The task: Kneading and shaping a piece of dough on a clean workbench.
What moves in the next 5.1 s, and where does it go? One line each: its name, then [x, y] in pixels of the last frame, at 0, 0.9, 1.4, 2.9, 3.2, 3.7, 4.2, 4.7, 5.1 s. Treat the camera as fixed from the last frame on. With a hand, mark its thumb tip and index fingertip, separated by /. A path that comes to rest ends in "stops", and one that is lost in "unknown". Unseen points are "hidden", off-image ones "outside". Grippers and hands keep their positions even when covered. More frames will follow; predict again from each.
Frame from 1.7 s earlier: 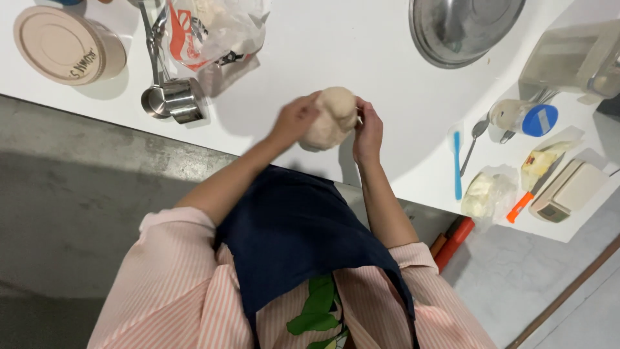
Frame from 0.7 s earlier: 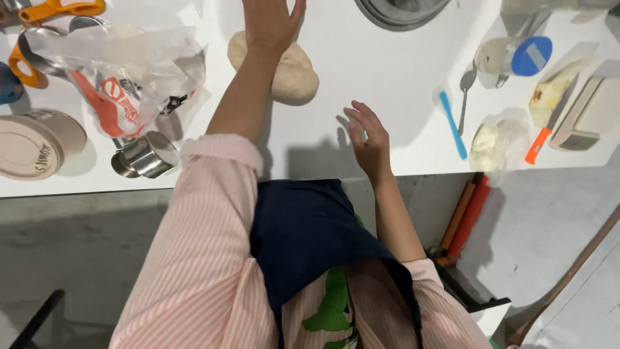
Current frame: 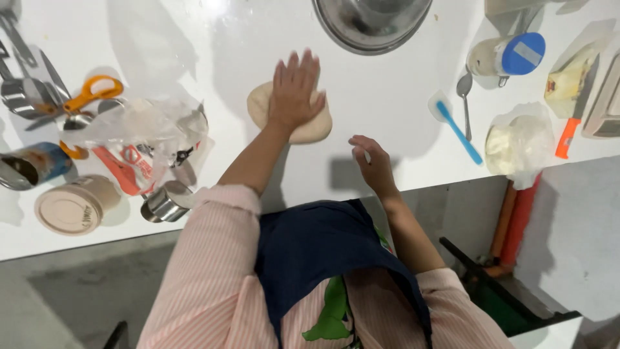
beige dough ball: [291, 112] [278, 123] [262, 130] [273, 144] [291, 116] [332, 110] [351, 143] [338, 158] [292, 116]
left hand: [322, 94]/[315, 57] [295, 79]/[296, 85] [295, 121]/[287, 98] [303, 142]/[301, 138] [338, 103]/[339, 83] [299, 65]/[299, 61] [324, 151]/[328, 152] [237, 153]/[239, 150] [241, 137]/[244, 131]
right hand: [356, 146]/[352, 140] [323, 128]/[313, 122] [367, 151]/[359, 150] [363, 148]/[358, 145] [366, 150]/[358, 148] [371, 110]/[360, 108] [357, 101]/[348, 100] [319, 182]/[306, 169] [239, 97]/[234, 58]

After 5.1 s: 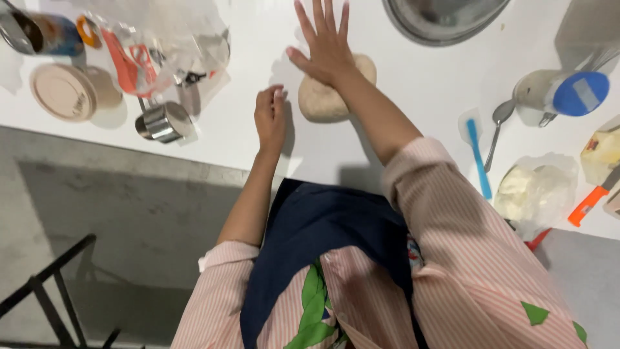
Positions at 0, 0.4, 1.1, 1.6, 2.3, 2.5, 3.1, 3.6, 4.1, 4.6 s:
beige dough ball: [335, 88] [367, 137] [329, 66] [321, 119] [280, 145] [303, 125] [320, 107] [335, 99] [367, 90] [380, 142]
left hand: [275, 89]/[280, 84] [268, 89]/[277, 89] [286, 72]/[298, 75] [335, 56]/[337, 55] [297, 149]/[293, 143] [343, 137]/[357, 116] [348, 138]/[349, 111] [380, 88]/[384, 72] [369, 77]/[360, 55] [333, 121]/[338, 128]
right hand: [289, 45]/outside [346, 147]/[347, 140] outside [327, 165]/[337, 150] [387, 156]/[384, 153] [393, 160]/[389, 157] [398, 153]/[396, 149] [402, 156]/[396, 154] [406, 90]/[396, 90] [394, 105]/[377, 104]

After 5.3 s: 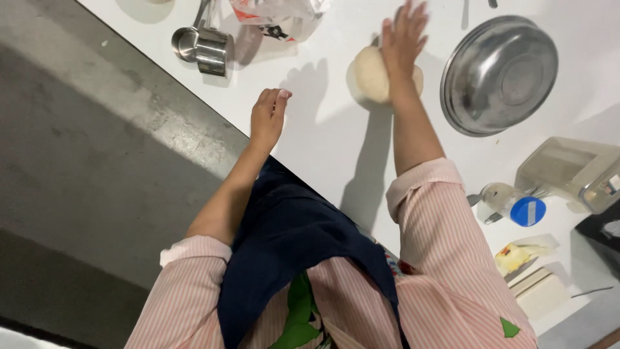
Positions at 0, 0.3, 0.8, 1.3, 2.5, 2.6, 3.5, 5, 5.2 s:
beige dough ball: [386, 77] [373, 115] [375, 81] [350, 72] [307, 126] [298, 131] [334, 138] [373, 108] [360, 137]
left hand: [284, 92]/[290, 95] [277, 99]/[285, 105] [306, 84]/[311, 88] [321, 54]/[318, 47] [343, 144]/[348, 122] [323, 161]/[334, 139] [351, 168]/[365, 146] [365, 83]/[360, 85] [339, 102]/[330, 119]
right hand: [384, 21]/outside [361, 114]/[373, 93] [373, 33]/[380, 31] [360, 75]/[380, 60] [376, 167]/[377, 162] [379, 179]/[380, 173] [363, 190]/[363, 184] [385, 100]/[396, 90] [372, 104]/[376, 85]

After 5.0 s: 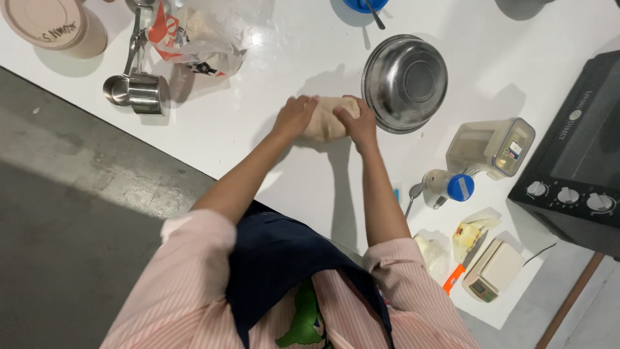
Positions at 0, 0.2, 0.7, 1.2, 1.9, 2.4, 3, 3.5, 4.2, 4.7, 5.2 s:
beige dough ball: [327, 118] [323, 147] [301, 185] [311, 110] [317, 86] [319, 104] [297, 142] [315, 109] [311, 168] [336, 179] [339, 178]
left hand: [315, 98]/[311, 101] [295, 120]/[290, 138] [310, 181]/[313, 158] [320, 64]/[309, 46] [324, 42]/[315, 17] [319, 69]/[306, 68] [315, 139]/[310, 125] [336, 82]/[338, 67] [300, 172]/[305, 156] [314, 153]/[323, 162] [356, 148]/[351, 146]
right hand: [336, 109]/[343, 98] [326, 114]/[325, 98] [304, 181]/[310, 160] [330, 76]/[336, 64] [331, 44]/[339, 40] [350, 94]/[345, 88] [286, 184]/[288, 168] [349, 180]/[345, 173] [348, 167]/[334, 160] [367, 164]/[347, 162] [310, 222]/[315, 205]

